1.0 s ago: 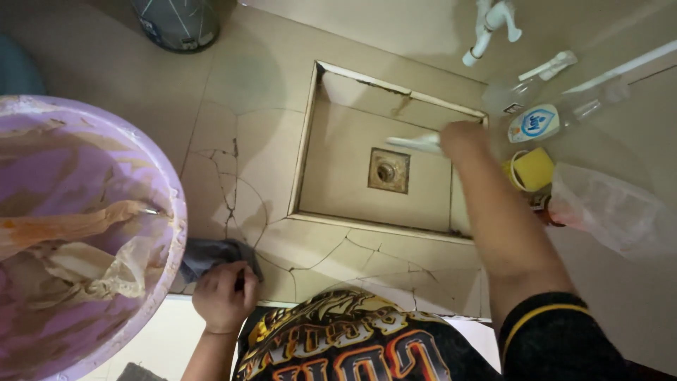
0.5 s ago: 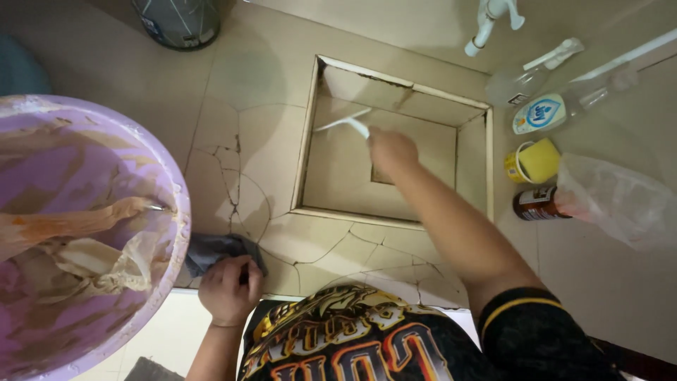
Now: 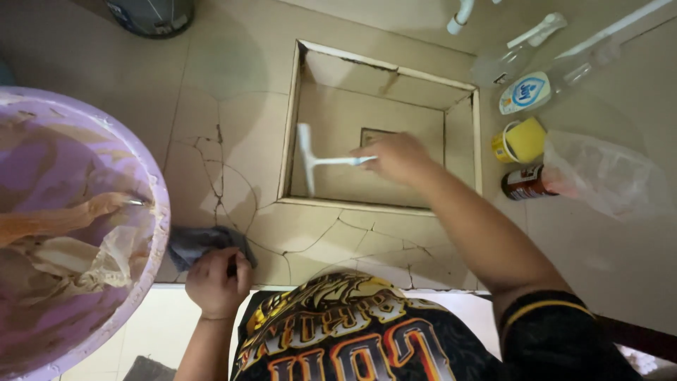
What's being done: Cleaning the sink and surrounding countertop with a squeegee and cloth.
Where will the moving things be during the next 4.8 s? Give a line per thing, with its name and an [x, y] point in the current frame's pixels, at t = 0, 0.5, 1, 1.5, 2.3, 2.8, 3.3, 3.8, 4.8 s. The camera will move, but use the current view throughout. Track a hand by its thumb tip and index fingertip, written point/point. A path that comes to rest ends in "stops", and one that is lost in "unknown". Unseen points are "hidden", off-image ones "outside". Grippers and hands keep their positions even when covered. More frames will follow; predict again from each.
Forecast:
white and blue squeegee: [336, 161] [405, 150] [420, 136] [445, 15] [434, 102] [432, 99] [431, 98] [422, 73] outside
right hand: [364, 171]/[353, 160] [425, 146]/[413, 145] [437, 123]/[434, 117] [491, 23]/outside [447, 129]/[464, 121] [442, 123]/[458, 119] [442, 124]/[459, 117] [451, 99]/[478, 76] outside/[456, 1]

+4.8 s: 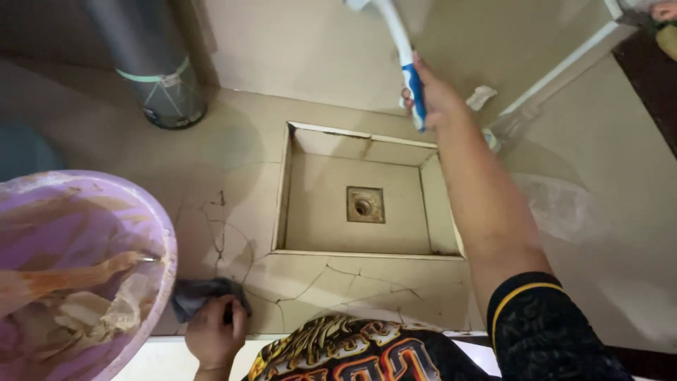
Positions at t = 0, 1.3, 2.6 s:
white and blue squeegee: [400, 42] [428, 177] [506, 150]
right hand: [410, 60]/[406, 82] [453, 172]/[448, 167] [508, 143]/[526, 136]

